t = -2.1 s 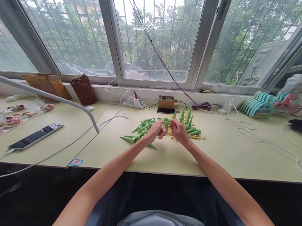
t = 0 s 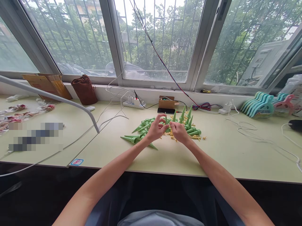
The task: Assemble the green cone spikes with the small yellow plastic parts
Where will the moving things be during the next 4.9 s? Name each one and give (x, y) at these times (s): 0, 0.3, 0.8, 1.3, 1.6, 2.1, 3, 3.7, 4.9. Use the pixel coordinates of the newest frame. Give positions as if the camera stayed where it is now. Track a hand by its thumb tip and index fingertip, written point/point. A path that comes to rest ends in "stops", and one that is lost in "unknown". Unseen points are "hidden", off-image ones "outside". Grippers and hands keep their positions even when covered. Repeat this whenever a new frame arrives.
left hand: (170, 126)/(167, 117) (169, 127)/(168, 116) (170, 123)/(168, 121) (167, 119)/(166, 124) (168, 120)/(167, 124) (170, 123)/(167, 122) (170, 128)/(169, 124) (166, 119)/(167, 120) (169, 121)/(166, 122)

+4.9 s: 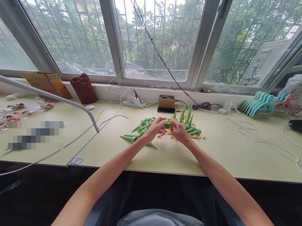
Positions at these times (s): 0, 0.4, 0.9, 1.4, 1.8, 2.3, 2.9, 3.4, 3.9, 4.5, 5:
left hand: (169, 120)/(166, 121) (170, 123)/(168, 120) (170, 127)/(170, 118) (171, 128)/(172, 116) (165, 117)/(165, 119) (169, 121)/(166, 125) (170, 124)/(166, 122) (170, 126)/(167, 123) (169, 126)/(168, 124) (170, 127)/(169, 125) (171, 123)/(167, 117)

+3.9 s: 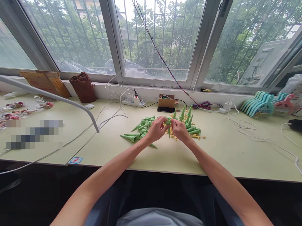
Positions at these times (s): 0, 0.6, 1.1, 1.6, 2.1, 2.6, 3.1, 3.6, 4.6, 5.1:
left hand: (169, 126)/(168, 124) (169, 126)/(169, 124) (171, 122)/(167, 116) (167, 117)/(169, 124) (169, 121)/(168, 122) (171, 125)/(170, 121) (171, 130)/(173, 120) (170, 129)/(175, 119) (170, 120)/(168, 125) (171, 122)/(168, 122)

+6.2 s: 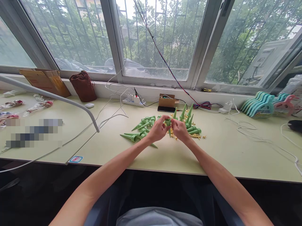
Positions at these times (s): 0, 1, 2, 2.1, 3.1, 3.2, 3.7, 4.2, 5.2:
green plastic cone spike: (168, 126) (170, 120) (167, 125) (167, 124) (170, 119) (170, 119) (170, 122) (171, 121) (170, 127)
left hand: (170, 127)/(171, 120) (171, 125)/(167, 118) (170, 120)/(167, 120) (170, 121)/(168, 119) (173, 127)/(171, 118) (172, 127)/(171, 119) (171, 128)/(172, 123) (170, 120)/(167, 119) (174, 126)/(170, 120)

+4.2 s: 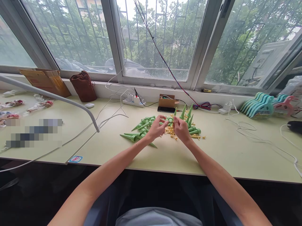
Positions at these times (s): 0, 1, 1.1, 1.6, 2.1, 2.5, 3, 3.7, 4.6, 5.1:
left hand: (170, 121)/(167, 120) (173, 126)/(169, 121) (174, 127)/(169, 121) (173, 128)/(169, 122) (172, 129)/(171, 123) (169, 126)/(167, 121) (168, 118)/(167, 122) (172, 124)/(167, 116) (171, 128)/(171, 126) (169, 119)/(167, 123)

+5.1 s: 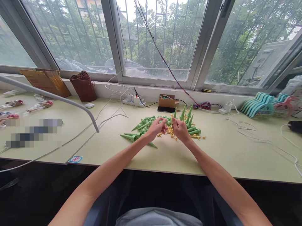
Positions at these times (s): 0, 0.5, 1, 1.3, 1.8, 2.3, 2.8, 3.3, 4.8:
left hand: (169, 119)/(167, 123) (172, 123)/(169, 123) (172, 127)/(170, 125) (172, 127)/(171, 124) (167, 118)/(167, 123) (169, 120)/(168, 123) (168, 121)/(167, 122) (172, 125)/(170, 120) (171, 123)/(166, 122)
right hand: (172, 118)/(175, 128) (171, 119)/(173, 128) (172, 117)/(176, 129) (171, 118)/(176, 129) (173, 117)/(174, 127) (170, 119)/(171, 128) (169, 121)/(169, 128) (171, 119)/(173, 129) (172, 118)/(173, 126)

